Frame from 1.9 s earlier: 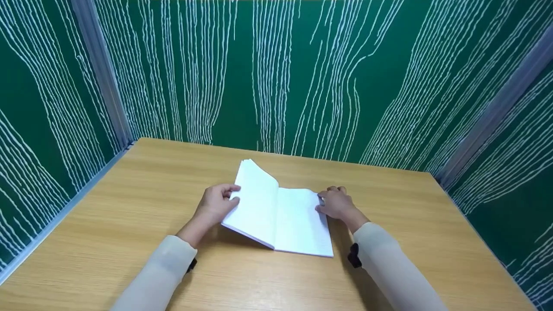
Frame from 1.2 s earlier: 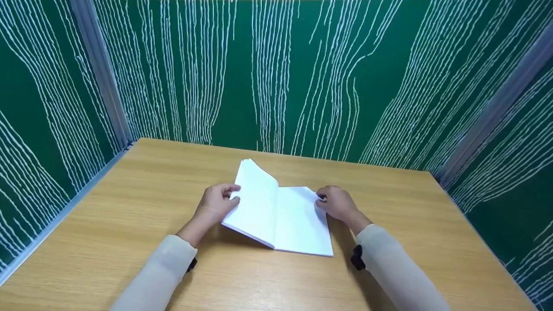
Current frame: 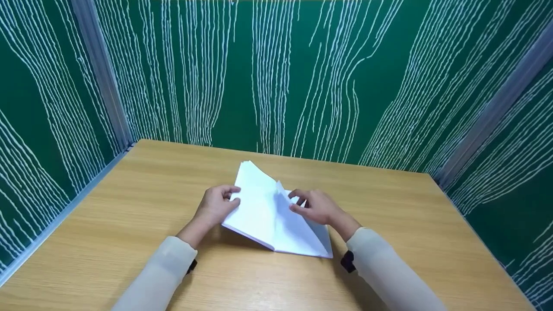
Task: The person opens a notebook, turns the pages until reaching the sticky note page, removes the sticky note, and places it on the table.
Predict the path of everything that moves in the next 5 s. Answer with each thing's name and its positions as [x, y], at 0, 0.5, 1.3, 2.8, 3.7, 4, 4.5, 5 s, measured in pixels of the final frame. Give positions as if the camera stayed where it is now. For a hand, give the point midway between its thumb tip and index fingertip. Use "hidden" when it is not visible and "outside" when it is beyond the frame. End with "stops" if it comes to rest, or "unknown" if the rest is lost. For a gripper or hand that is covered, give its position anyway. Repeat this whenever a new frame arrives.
right hand: [299, 202] [289, 213] [283, 212] [329, 199] stops

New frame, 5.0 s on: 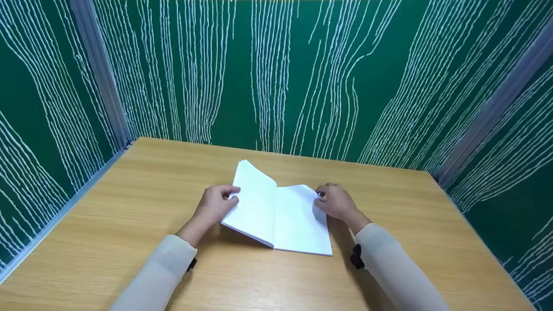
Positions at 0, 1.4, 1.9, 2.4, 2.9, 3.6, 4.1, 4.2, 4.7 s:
right hand: [326, 196] [302, 196] [290, 205] [280, 209] [291, 208] [300, 217] stops

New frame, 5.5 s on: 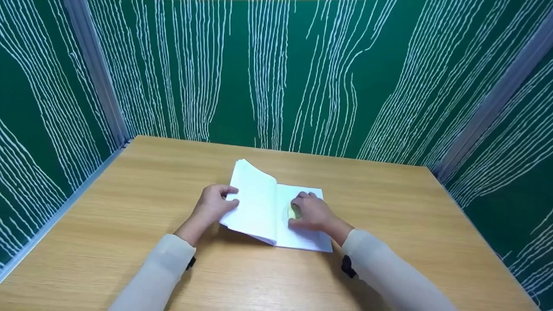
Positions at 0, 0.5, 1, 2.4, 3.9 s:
yellow sticky note: [296, 212] [295, 212] [295, 210] [333, 201] [338, 212]
left hand: [250, 194] [250, 194] [250, 194] [248, 196] [250, 214]
right hand: [299, 212] [298, 213] [300, 211] [346, 198] [343, 212]

